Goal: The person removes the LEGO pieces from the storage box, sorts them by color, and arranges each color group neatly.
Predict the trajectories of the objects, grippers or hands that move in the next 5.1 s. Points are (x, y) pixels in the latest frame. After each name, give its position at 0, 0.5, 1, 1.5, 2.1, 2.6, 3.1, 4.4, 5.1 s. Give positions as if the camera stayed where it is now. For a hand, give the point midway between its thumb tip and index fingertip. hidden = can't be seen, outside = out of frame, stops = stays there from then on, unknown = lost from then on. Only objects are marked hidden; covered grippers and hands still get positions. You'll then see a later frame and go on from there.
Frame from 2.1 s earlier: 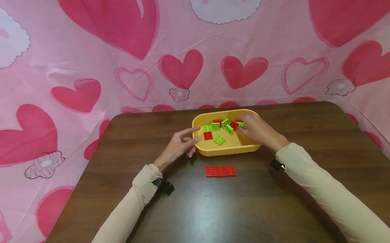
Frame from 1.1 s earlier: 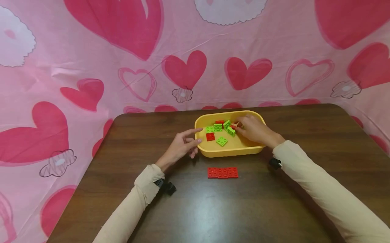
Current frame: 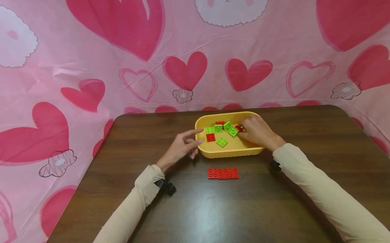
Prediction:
red square LEGO brick: (239, 128) (238, 128) (238, 125) (237, 125) (237, 128) (239, 129) (242, 135) (246, 152) (246, 165)
right hand: (240, 131) (240, 131) (239, 127) (239, 126) (240, 129) (241, 131) (246, 136) (250, 155) (250, 168)

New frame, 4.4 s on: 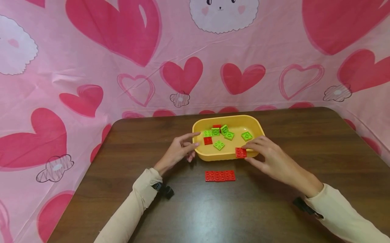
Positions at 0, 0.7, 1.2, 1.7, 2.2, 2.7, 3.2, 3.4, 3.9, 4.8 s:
red square LEGO brick: (241, 153) (241, 166) (242, 174) stops
right hand: (245, 156) (246, 169) (246, 177) (245, 177) (243, 177) (245, 173) (247, 166) (245, 165) (243, 158) (230, 142)

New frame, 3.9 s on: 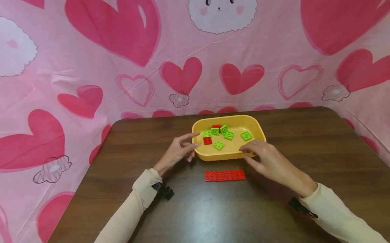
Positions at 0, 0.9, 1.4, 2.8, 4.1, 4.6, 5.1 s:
red square LEGO brick: (208, 141) (208, 141) (208, 141) (208, 144) (207, 139) (211, 137) (212, 130)
right hand: (242, 157) (229, 142) (218, 138) (209, 144) (207, 138) (209, 138) (212, 133)

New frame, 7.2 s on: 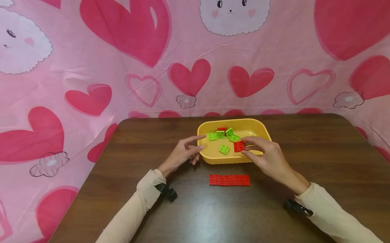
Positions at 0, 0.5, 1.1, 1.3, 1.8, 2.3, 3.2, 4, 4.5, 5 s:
red square LEGO brick: (239, 146) (247, 154) (255, 169) (257, 174) (256, 180) stops
right hand: (243, 149) (252, 158) (259, 173) (261, 177) (259, 184) (259, 185) (261, 159) (246, 138) (235, 133) (228, 131)

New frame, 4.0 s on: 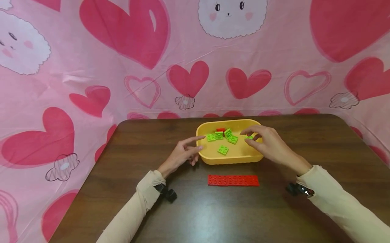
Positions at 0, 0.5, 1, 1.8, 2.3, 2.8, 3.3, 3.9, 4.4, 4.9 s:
red square LEGO brick: (221, 130) (221, 130) (221, 130) (221, 130) (221, 130) (217, 133) (218, 134) (218, 136) (218, 138) (219, 140)
right hand: (244, 139) (233, 133) (226, 131) (223, 137) (222, 134) (222, 140) (223, 135) (219, 137) (219, 134) (222, 139)

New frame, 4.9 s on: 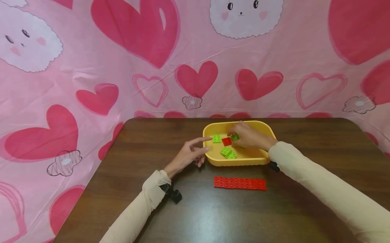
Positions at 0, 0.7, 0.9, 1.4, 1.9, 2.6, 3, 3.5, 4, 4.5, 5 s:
red square LEGO brick: (227, 142) (230, 140) (232, 140) (237, 140) (245, 142) (259, 153) (267, 162) (273, 172) (275, 183) stops
right hand: (230, 141) (233, 140) (236, 142) (241, 142) (250, 144) (265, 156) (271, 165) (277, 176) (279, 186) stops

